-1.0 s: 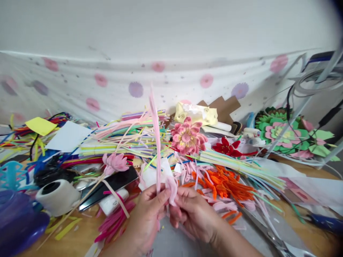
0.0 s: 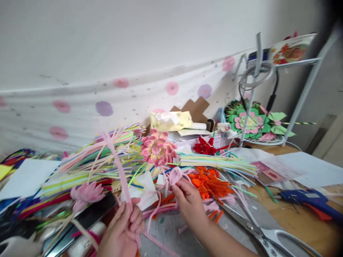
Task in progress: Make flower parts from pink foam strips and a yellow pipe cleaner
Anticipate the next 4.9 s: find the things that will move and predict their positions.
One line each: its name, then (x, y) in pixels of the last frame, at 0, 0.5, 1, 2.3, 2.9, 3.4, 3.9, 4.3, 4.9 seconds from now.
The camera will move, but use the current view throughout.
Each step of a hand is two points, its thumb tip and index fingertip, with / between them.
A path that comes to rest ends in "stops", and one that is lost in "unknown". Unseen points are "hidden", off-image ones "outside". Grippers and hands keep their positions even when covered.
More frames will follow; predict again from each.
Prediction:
bunch of pink strips: (126, 193) (110, 204) (46, 229) (127, 203) (128, 195) (119, 193) (111, 193) (141, 200) (126, 207)
pink looped petal: (175, 176) (137, 189) hidden hidden hidden hidden hidden (111, 236) (111, 236)
pile of orange pipe cleaner petals: (210, 183) (210, 183) (210, 183) (210, 183) (210, 183) (210, 183) (210, 183) (210, 183) (195, 184)
left hand: (134, 204)/(137, 204) (115, 212)/(123, 218) (80, 221)/(85, 220) (137, 210)/(141, 209) (138, 208)/(140, 208) (127, 204)/(127, 203) (128, 205)/(130, 205) (147, 215)/(149, 216) (141, 211)/(142, 212)
right hand: (171, 186)/(168, 194) (137, 206)/(139, 215) unknown

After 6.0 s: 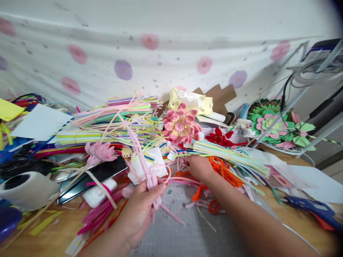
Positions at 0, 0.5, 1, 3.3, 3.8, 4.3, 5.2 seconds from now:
bunch of pink strips: (146, 170) (153, 175) (147, 169) (139, 169) (148, 178) (137, 179) (151, 182)
neon yellow-green pipe cleaner: (186, 160) (186, 160) (186, 160) (245, 132) (219, 176) stops
orange looped petal: (199, 193) (172, 227) (160, 241) stops
left hand: (166, 183)/(164, 184) (171, 187)/(172, 189) (167, 185)/(165, 187) (163, 179)/(158, 182) (169, 184)/(169, 188) (164, 184)/(163, 181) (176, 193)/(175, 191)
right hand: (191, 167)/(188, 168) (173, 183)/(176, 183) (187, 158)/(185, 153) (232, 139)/(229, 144) (190, 183)/(187, 181) (167, 204)/(169, 194) (186, 195)/(182, 199)

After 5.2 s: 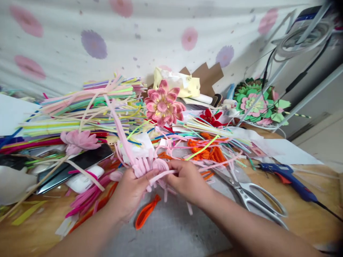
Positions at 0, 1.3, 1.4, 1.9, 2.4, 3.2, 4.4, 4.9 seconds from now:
bunch of pink strips: (133, 161) (133, 159) (134, 160) (135, 159) (135, 160) (134, 158) (134, 157) (129, 156)
neon yellow-green pipe cleaner: (204, 148) (204, 148) (204, 148) (204, 148) (220, 137) (201, 150) (201, 150) (256, 160)
pile of orange pipe cleaner petals: (208, 151) (208, 151) (208, 151) (208, 151) (208, 151) (208, 151) (207, 149) (233, 142)
tangle of pink strip scraps: (225, 163) (235, 152) (240, 147) (234, 155) (223, 145) (231, 143) (234, 165) (261, 157)
left hand: (159, 169)/(159, 167) (156, 167)/(154, 173) (156, 167)/(153, 174) (158, 168)/(156, 173) (158, 169)/(157, 173) (158, 169)/(156, 173) (159, 167)/(155, 170) (151, 164)/(150, 169)
right hand: (169, 170)/(166, 173) (228, 145)/(231, 151) (238, 139)/(237, 144) (200, 163)/(199, 164) (210, 146)/(209, 150) (221, 143)/(220, 149) (221, 144)/(216, 139) (251, 141)/(241, 142)

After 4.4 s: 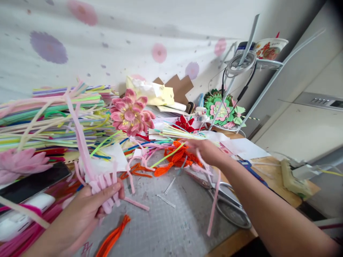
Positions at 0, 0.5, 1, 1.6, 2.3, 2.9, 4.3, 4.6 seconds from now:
bunch of pink strips: (91, 177) (86, 176) (88, 177) (84, 174) (68, 172) (89, 175) (32, 196) outside
neon yellow-green pipe cleaner: (168, 155) (221, 160) (215, 158) stops
pile of orange pipe cleaner petals: (181, 156) (205, 146) (206, 151) stops
tangle of pink strip scraps: (206, 168) (228, 157) (211, 141) (193, 124) (227, 152) stops
left hand: (122, 183)/(121, 188) (116, 181)/(117, 188) (117, 180)/(117, 187) (114, 179)/(117, 186) (103, 172)/(105, 180) (118, 183)/(121, 190) (69, 213)/(59, 225) outside
right hand: (192, 149)/(188, 145) (218, 143)/(211, 145) (168, 148)/(170, 146) (191, 127)/(192, 128) (139, 160)/(135, 159) (145, 158)/(147, 165) (164, 182)/(160, 180) (89, 239)/(87, 227)

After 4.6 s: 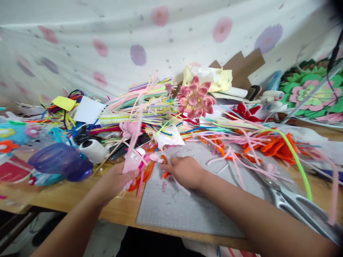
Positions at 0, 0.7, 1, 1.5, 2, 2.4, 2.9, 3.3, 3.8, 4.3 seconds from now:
bunch of pink strips: (130, 153) (118, 162) (117, 164) (106, 163) (126, 151) (132, 150) (131, 155) (131, 158) (132, 163) (145, 161)
bunch of magenta pipe cleaners: (144, 163) (136, 168) (135, 170) (136, 171) (247, 113) (253, 117) stops
bunch of orange pipe cleaners: (144, 177) (131, 177) (128, 180) (135, 178) hidden hidden hidden hidden hidden hidden
left hand: (140, 169)/(135, 177) (130, 172)/(125, 181) (130, 175)/(126, 181) (124, 171)/(119, 182) (139, 163)/(135, 174) (146, 162)/(143, 173) (144, 170)/(139, 179) (145, 175)/(139, 184) (147, 175)/(141, 185) (156, 178)/(150, 184)
right hand: (167, 177)/(164, 171) (149, 179)/(153, 161) (141, 183)/(142, 160) (147, 165)/(147, 167) (230, 129)/(227, 127) (168, 145)/(167, 145) (182, 151)/(180, 145) (203, 141)/(202, 144) (168, 164)/(170, 164) (213, 160)/(213, 159)

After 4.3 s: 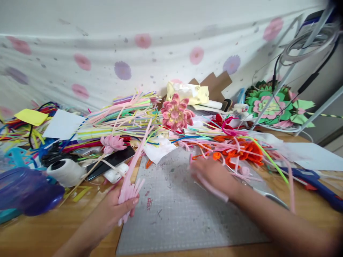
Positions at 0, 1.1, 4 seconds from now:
bunch of pink strips: (129, 178) (136, 194) (137, 188)
left hand: (140, 197)/(135, 204) (135, 212)/(140, 200) (179, 189)/(179, 189)

